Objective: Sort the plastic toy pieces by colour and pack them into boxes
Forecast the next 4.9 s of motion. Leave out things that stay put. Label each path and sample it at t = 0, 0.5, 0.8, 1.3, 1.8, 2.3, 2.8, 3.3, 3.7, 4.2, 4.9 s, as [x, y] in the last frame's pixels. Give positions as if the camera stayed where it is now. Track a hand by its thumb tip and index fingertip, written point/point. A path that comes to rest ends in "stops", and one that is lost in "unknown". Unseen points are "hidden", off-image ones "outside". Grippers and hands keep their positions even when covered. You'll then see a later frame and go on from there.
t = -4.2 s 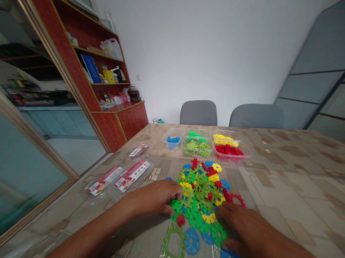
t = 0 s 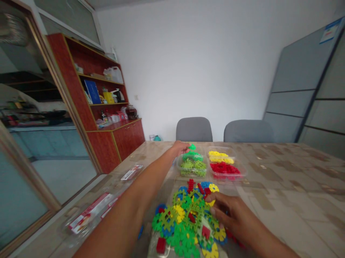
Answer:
bunch of green snowflake discs: [190, 180] [190, 156] [190, 156] [190, 156] hidden hidden hidden hidden hidden hidden hidden
bunch of blue snowflake discs: outside outside outside outside outside outside [136, 237] [135, 246] [144, 239] [195, 255] outside
small stack of blue snowflake discs: hidden outside outside outside outside outside [225, 234] [227, 211] [235, 207] [206, 252] hidden
right hand: [210, 209]/[209, 213] [224, 215]/[223, 222] outside outside outside outside [228, 240]/[227, 239] [230, 220]/[226, 211] [237, 212]/[236, 204] outside/[202, 256] outside/[204, 257]

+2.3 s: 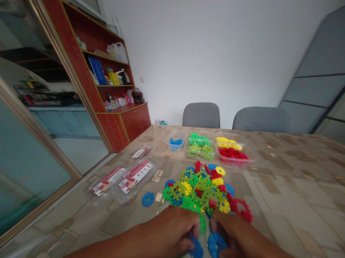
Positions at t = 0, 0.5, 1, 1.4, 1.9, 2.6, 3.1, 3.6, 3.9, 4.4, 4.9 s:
bunch of blue snowflake discs: [196, 248] [150, 202] [149, 209] [157, 204] [203, 220] [202, 227] [177, 143] [180, 141] [177, 142] stops
small stack of blue snowflake discs: [216, 244] [231, 207] [232, 190] [241, 187] [212, 219] hidden hidden hidden hidden hidden hidden
bunch of lime green frame pieces: hidden hidden hidden hidden hidden hidden hidden hidden [177, 193] [191, 203] [195, 213]
left hand: [189, 253]/[194, 238] [145, 198]/[155, 194] [144, 209]/[154, 196] [153, 205]/[158, 201] [195, 226]/[196, 209] [194, 232]/[203, 218] [180, 143]/[179, 143] [187, 138]/[185, 137] [188, 177]/[192, 171] [196, 212]/[203, 198] [189, 230]/[209, 205]
right hand: [232, 257]/[219, 239] [233, 212]/[232, 211] [235, 197]/[231, 190] [243, 192]/[242, 185] [212, 231]/[207, 222] [205, 234]/[210, 223] [202, 237]/[204, 231] unknown

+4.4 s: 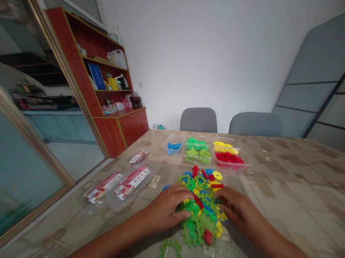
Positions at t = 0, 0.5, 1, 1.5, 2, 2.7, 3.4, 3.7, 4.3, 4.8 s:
bunch of lime green frame pieces: [188, 209] [192, 220] [180, 207] [181, 191] [183, 181] [184, 164] [192, 152] [192, 154] hidden hidden
bunch of lime green toothed plates: [205, 228] [205, 228] [213, 223] [215, 233] [213, 230] [218, 201] [205, 153] [203, 155] [202, 155] hidden
left hand: [193, 219]/[200, 203] [186, 238]/[206, 210] [176, 224]/[189, 194] [178, 202]/[188, 177] [182, 190]/[187, 170] [185, 172]/[189, 154] [191, 149]/[192, 148] [188, 151]/[191, 152] [178, 216]/[189, 195] [193, 189]/[198, 178]
right hand: [219, 206]/[213, 202] [220, 211]/[207, 194] [210, 237]/[203, 239] [221, 229]/[211, 216] [225, 246]/[203, 215] [218, 207]/[210, 190] [207, 151]/[207, 153] [207, 154]/[205, 157] [228, 207]/[218, 200] [218, 195]/[212, 190]

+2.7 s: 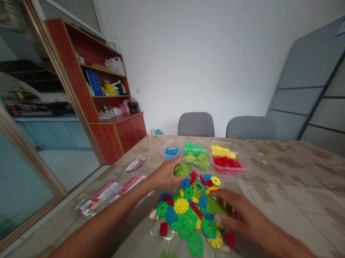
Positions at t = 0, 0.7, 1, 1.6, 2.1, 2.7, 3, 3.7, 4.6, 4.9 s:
bunch of lime green frame pieces: [182, 171] [190, 157] [190, 160] hidden hidden hidden hidden hidden hidden hidden
bunch of lime green toothed plates: [217, 209] [203, 158] [201, 160] [200, 160] hidden hidden hidden hidden hidden hidden
bunch of red toy sticks: [213, 189] [213, 189] [213, 189] [213, 189] [213, 195] [235, 218] [234, 216] [229, 217] [235, 207] [240, 203]
bunch of red toy sticks: [196, 209] [196, 209] [196, 209] [196, 209] [196, 209] [196, 209] [196, 209] [205, 228] [196, 177] [207, 180]
left hand: [182, 178]/[186, 160] [189, 154]/[189, 153] [186, 156]/[189, 158] [176, 226]/[187, 203] [191, 196]/[196, 184] [195, 206]/[200, 207] [195, 229]/[204, 202] [201, 247]/[203, 222] [196, 177]/[199, 176] [205, 183]/[207, 183]
right hand: [217, 215]/[209, 197] [204, 156]/[205, 158] [205, 159]/[203, 162] [227, 214]/[217, 207] [217, 202]/[211, 196] [242, 219]/[239, 222] [244, 223]/[239, 222] [229, 228]/[224, 218] [236, 213]/[230, 206] [242, 211]/[238, 209]

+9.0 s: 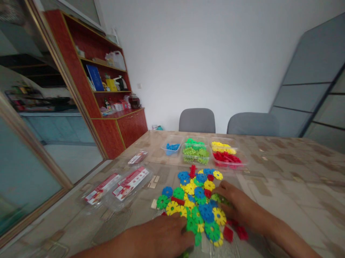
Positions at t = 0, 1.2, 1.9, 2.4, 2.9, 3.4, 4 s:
bunch of lime green toothed pieces: [186, 251] [189, 248] hidden hidden [198, 151] [198, 152] [198, 154]
bunch of lime green gear frames: [219, 200] [212, 199] [221, 209] [223, 212] stops
right hand: [219, 204]/[211, 201] [216, 200]/[210, 198] [219, 217]/[208, 202] [232, 226]/[213, 204] [234, 219]/[216, 204] stops

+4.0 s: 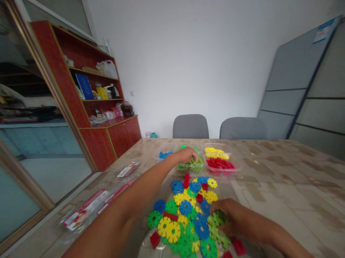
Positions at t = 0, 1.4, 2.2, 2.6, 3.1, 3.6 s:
bunch of lime green gear frames: [218, 226] [191, 151] [192, 158] [189, 160] stops
red toothed ring: [238, 245] [238, 245] [238, 245] [238, 245] [228, 234] [223, 253]
left hand: [197, 160]/[197, 161] [168, 176]/[175, 178] [167, 178]/[174, 180] [170, 181]/[175, 185] [173, 243]/[183, 221] [172, 214]/[178, 204]
right hand: [229, 230]/[211, 216] [191, 152]/[190, 148] [193, 158]/[192, 157] [200, 160]/[195, 161] [241, 245]/[227, 232] [212, 252]/[203, 243]

